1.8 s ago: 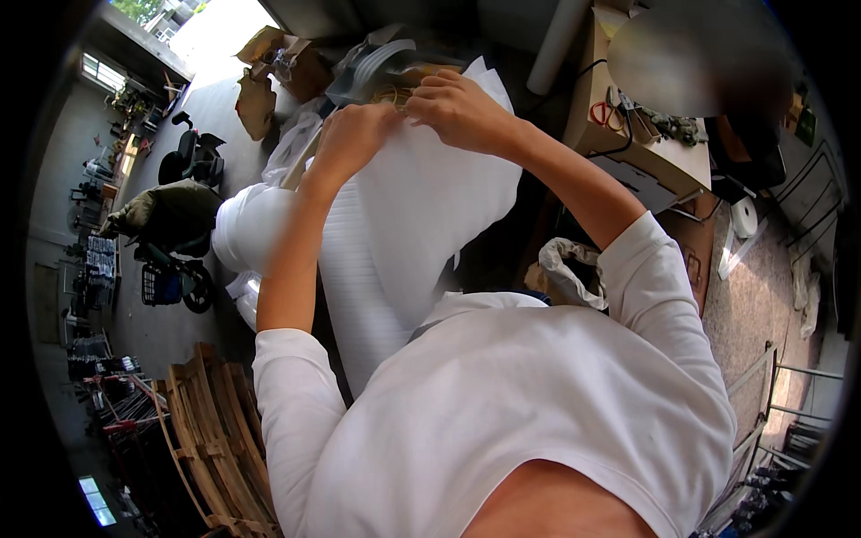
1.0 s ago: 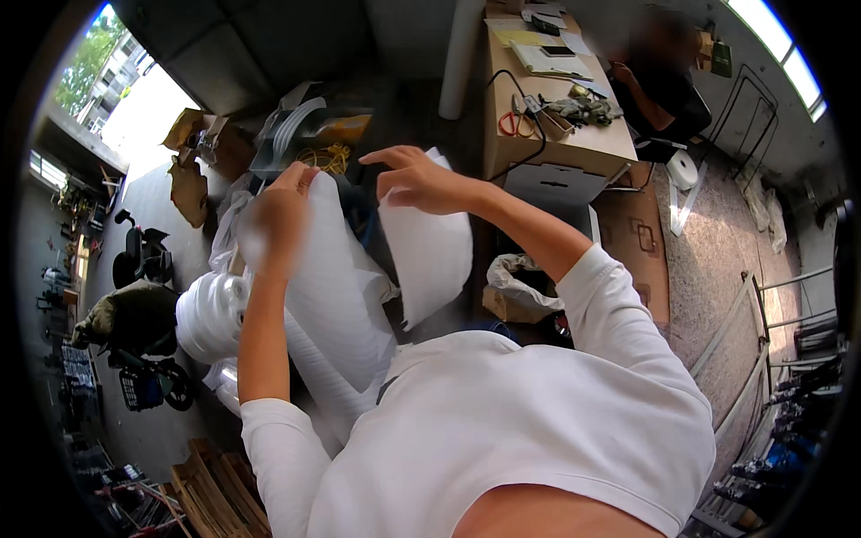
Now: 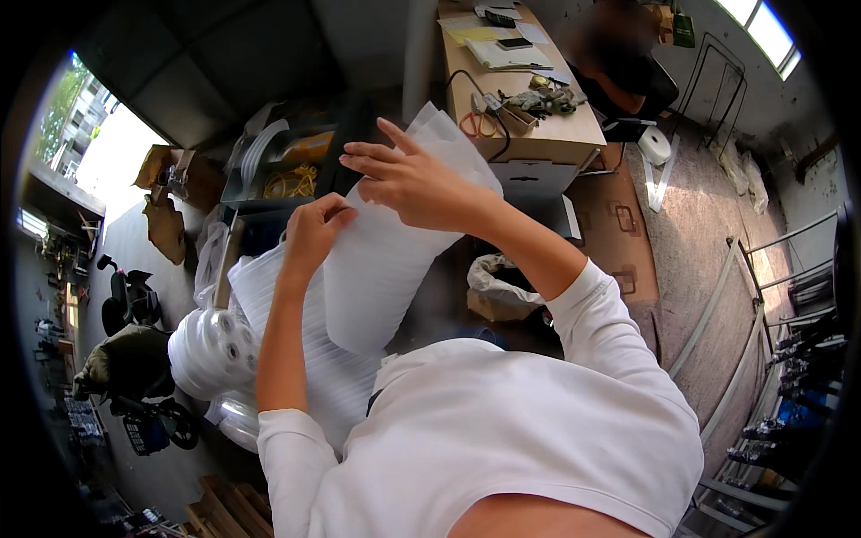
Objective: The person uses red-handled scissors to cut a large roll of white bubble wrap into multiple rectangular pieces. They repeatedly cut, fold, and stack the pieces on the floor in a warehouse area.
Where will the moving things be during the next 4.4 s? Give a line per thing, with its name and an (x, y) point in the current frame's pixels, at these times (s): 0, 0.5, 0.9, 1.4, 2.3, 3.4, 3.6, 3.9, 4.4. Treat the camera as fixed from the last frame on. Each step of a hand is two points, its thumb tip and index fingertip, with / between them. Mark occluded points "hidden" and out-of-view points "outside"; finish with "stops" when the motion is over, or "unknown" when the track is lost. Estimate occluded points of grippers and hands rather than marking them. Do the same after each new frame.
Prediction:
stack of white foam wrap pieces: (437, 168) (420, 225) (567, 274) (444, 236) (430, 189) (483, 255) (421, 248) (443, 214) (430, 193)
long white foam wrap strip: (370, 276) (344, 292) (268, 280) (373, 232) (370, 276) (337, 260) (368, 261) (359, 244) (359, 283)
left hand: (348, 213)/(346, 211) (302, 188)/(304, 207) (172, 201)/(177, 205) (359, 201)/(355, 205) (368, 201)/(368, 202) (297, 175)/(296, 184) (377, 181)/(369, 188) (338, 216)/(335, 221) (353, 212)/(352, 218)
right hand: (383, 191)/(378, 193) (378, 231)/(371, 232) (529, 270)/(528, 266) (425, 191)/(422, 184) (390, 199)/(383, 192) (462, 219)/(456, 212) (399, 218)/(391, 213) (417, 185)/(410, 185) (379, 210)/(368, 202)

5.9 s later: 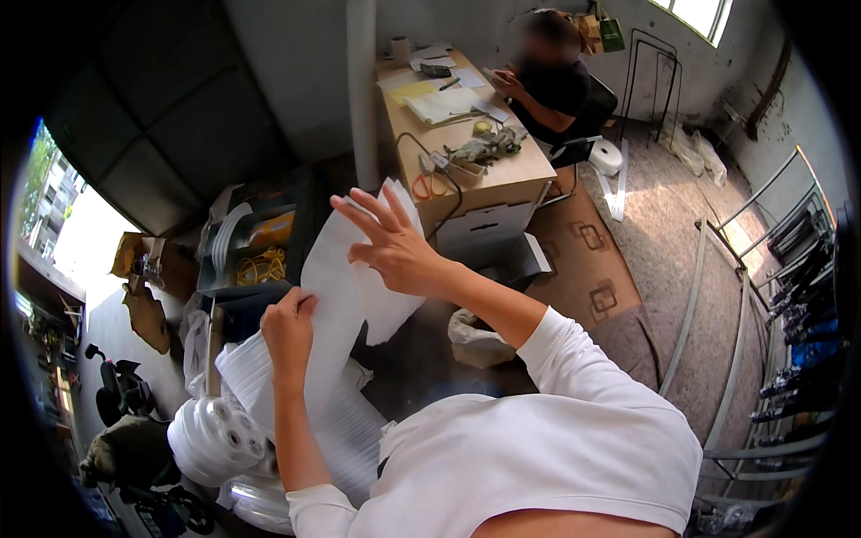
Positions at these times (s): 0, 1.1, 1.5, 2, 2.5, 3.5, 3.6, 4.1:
stack of white foam wrap pieces: (393, 276) (376, 257) (381, 270) (521, 301) (372, 306) (408, 319) (427, 317) (324, 375)
long white foam wrap strip: (330, 309) (339, 362) (334, 369) (251, 388) (318, 336) (274, 409) (277, 410) (292, 398)
left hand: (313, 302)/(310, 302) (323, 310)/(323, 307) (297, 288)/(299, 310) (149, 333)/(158, 343) (292, 323)/(290, 327) (163, 352)/(169, 358) (154, 359)/(159, 364) (274, 295)/(273, 300)
right hand: (368, 259)/(363, 262) (352, 292)/(339, 287) (352, 304)/(340, 305) (488, 304)/(486, 301) (362, 282)/(357, 273) (481, 332)/(478, 331) (496, 327)/(494, 326) (312, 319)/(305, 317)

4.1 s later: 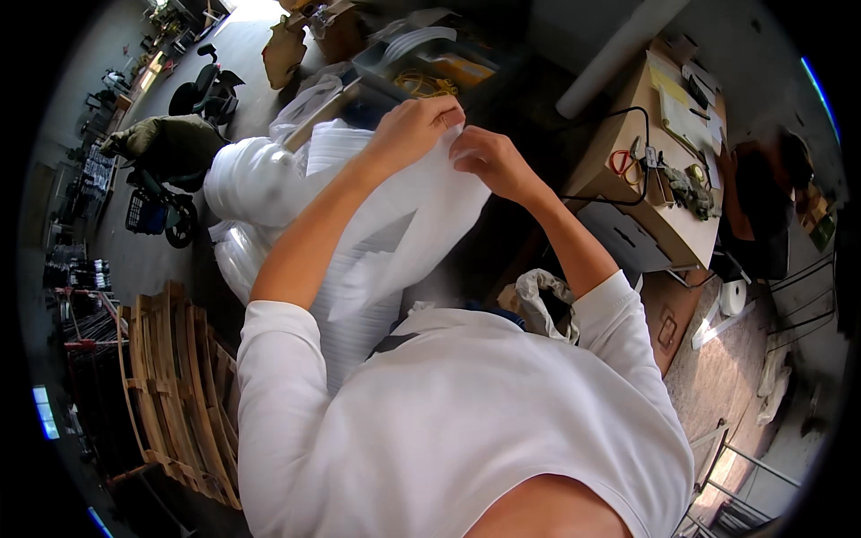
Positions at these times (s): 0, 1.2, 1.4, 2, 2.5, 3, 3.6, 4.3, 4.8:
stack of white foam wrap pieces: (424, 222) (405, 157) (394, 144) (236, 165) (241, 168) (252, 191) (247, 183) hidden hidden
long white foam wrap strip: (377, 215) (247, 289) (230, 273) hidden hidden hidden hidden hidden hidden
left hand: (451, 119)/(444, 121) (176, 279)/(177, 283) (156, 284)/(156, 285) (220, 139)/(240, 138) (238, 174)/(239, 172) (217, 206)/(239, 199) (237, 253)/(243, 252) (310, 186)/(318, 187) (394, 298)/(400, 300)
right hand: (462, 168)/(458, 162) (420, 152)/(412, 141) (401, 113)/(397, 108) (234, 143)/(226, 139) (250, 90)/(253, 93) (257, 176)/(264, 180) (224, 162)/(243, 159) (459, 230)/(460, 234) (441, 331)/(437, 328)

